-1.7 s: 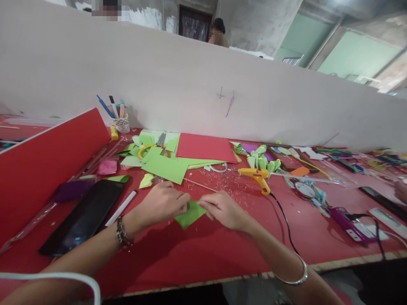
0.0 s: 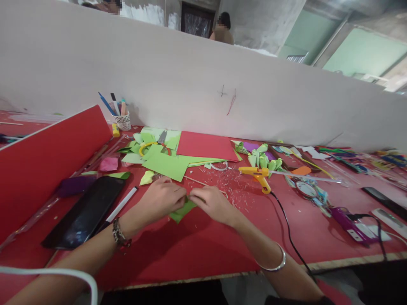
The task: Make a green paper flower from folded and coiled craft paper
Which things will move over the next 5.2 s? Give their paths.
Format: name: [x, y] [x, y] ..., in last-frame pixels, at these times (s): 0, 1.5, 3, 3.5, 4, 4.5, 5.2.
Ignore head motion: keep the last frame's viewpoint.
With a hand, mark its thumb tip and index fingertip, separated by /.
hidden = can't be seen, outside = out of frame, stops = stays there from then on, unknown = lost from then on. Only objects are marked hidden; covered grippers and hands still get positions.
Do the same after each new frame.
folded green paper triangle: [182, 212] [189, 195] [188, 190] [187, 186] [185, 185] [182, 179] [190, 187]
left hand: [182, 195]/[177, 201] [181, 195]/[187, 189] [178, 197]/[181, 189] [178, 189]/[175, 183] [184, 191]/[184, 194] [182, 188]/[182, 193] [188, 196]/[188, 202]
right hand: [191, 198]/[192, 203] [198, 189]/[190, 189] [201, 191]/[201, 193] [196, 195]/[198, 199] [194, 193]/[194, 196] [197, 191]/[198, 183] [191, 196]/[191, 199]

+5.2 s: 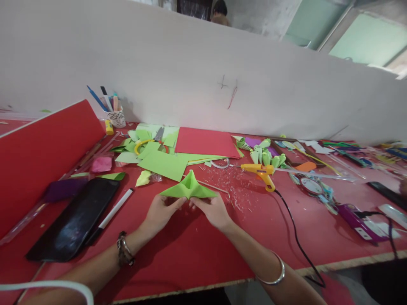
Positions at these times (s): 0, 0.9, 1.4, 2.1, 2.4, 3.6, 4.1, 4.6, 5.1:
folded green paper triangle: [189, 188] [190, 202] [188, 198] [187, 196] [187, 197] [188, 203] [191, 198] [188, 204] [183, 204]
left hand: [187, 198]/[188, 204] [185, 202]/[184, 205] [188, 204]/[187, 203] [188, 205]/[188, 196] [186, 205]/[186, 199] [185, 200]/[186, 208] [190, 204]/[191, 211] [189, 201]/[189, 214] [187, 202]/[187, 213]
right hand: [191, 198]/[191, 201] [185, 211]/[185, 212] [190, 200]/[190, 207] [189, 202]/[187, 200] [188, 203]/[186, 200] [189, 201]/[191, 204] [190, 200]/[192, 201] [189, 201]/[191, 186] [189, 200]/[192, 219]

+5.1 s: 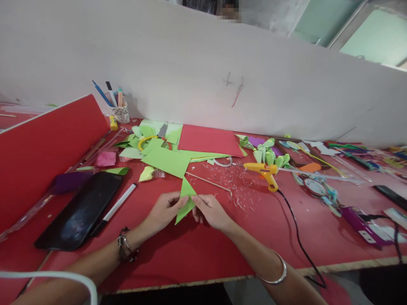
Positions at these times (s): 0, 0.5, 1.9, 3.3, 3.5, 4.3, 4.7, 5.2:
left hand: [189, 198]/[189, 209] [190, 199]/[193, 214] [184, 193]/[177, 205] [188, 198]/[187, 204] [189, 199]/[186, 206] [188, 198]/[184, 206] [185, 193]/[176, 203] [186, 196]/[188, 208]
right hand: [192, 196]/[194, 216] [194, 195]/[195, 214] [194, 197]/[195, 211] [194, 199]/[193, 197] [195, 198]/[194, 193] [193, 196]/[193, 204] [197, 198]/[190, 191] [195, 200]/[192, 199]

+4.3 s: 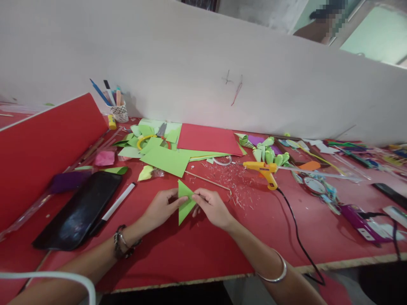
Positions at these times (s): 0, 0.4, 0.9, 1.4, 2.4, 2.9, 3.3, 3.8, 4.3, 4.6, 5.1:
folded green paper triangle: [185, 202] [183, 196] [183, 193] [185, 196] [185, 197] [182, 204] [182, 208] [192, 199] [188, 210] [188, 209] [183, 216]
left hand: [187, 197]/[183, 205] [184, 192]/[175, 202] [185, 195]/[187, 207] [185, 200]/[191, 211] [190, 205]/[185, 219] [188, 200]/[180, 213] [183, 193]/[176, 207] [186, 197]/[181, 213] [189, 204]/[182, 214] [188, 201]/[181, 213] [185, 198]/[178, 214]
right hand: [192, 195]/[192, 203] [196, 197]/[189, 190] [194, 199]/[191, 198] [194, 196]/[196, 197] [191, 199]/[194, 205] [189, 206]/[190, 211] [188, 206]/[191, 213] [192, 194]/[193, 206] [186, 205]/[195, 217] [190, 200]/[201, 209] [187, 207]/[196, 216]

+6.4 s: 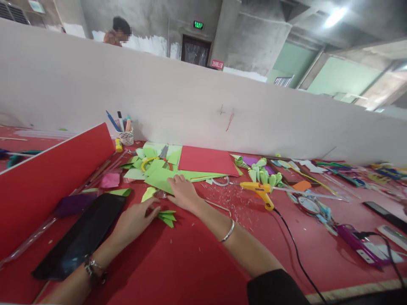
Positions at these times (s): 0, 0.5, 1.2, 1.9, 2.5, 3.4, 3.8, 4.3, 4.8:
folded green paper triangle: [167, 218] [168, 215] [158, 205] stops
green rectangular paper sheet: [165, 180] [187, 187] [207, 221] [237, 204] [223, 198] [212, 225] [213, 231] [211, 233] [208, 231]
left hand: [160, 207]/[161, 203] [169, 223]/[179, 221] [180, 228]/[190, 219] [191, 243]/[198, 215] [195, 221]/[193, 225] [185, 191]/[187, 192] [196, 191]/[197, 194] [185, 192]/[191, 189] [195, 240]/[207, 218]
right hand: [168, 197]/[169, 182] [208, 188]/[196, 185] [222, 234]/[207, 233] [247, 209]/[239, 204] [238, 198]/[231, 194] [232, 235]/[217, 236] [235, 247]/[217, 248] [229, 253]/[217, 257] [218, 238]/[218, 246]

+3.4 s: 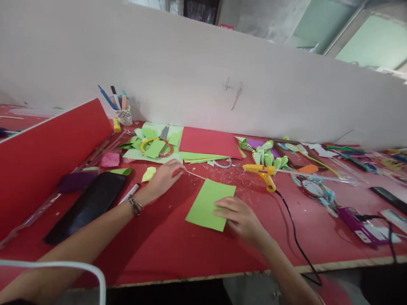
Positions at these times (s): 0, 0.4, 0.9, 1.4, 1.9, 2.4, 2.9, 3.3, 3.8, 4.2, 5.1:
green rectangular paper sheet: [211, 204] [211, 210] [209, 211] [207, 209] [203, 207] stops
left hand: [184, 172]/[186, 173] [196, 172]/[197, 175] [184, 173]/[191, 170] [194, 217]/[206, 197] [198, 222]/[205, 194] unknown
right hand: [230, 213]/[214, 214] [232, 224]/[214, 225] [226, 229]/[214, 232] [215, 216]/[215, 222] [205, 202]/[209, 206] [207, 199]/[210, 203] stops

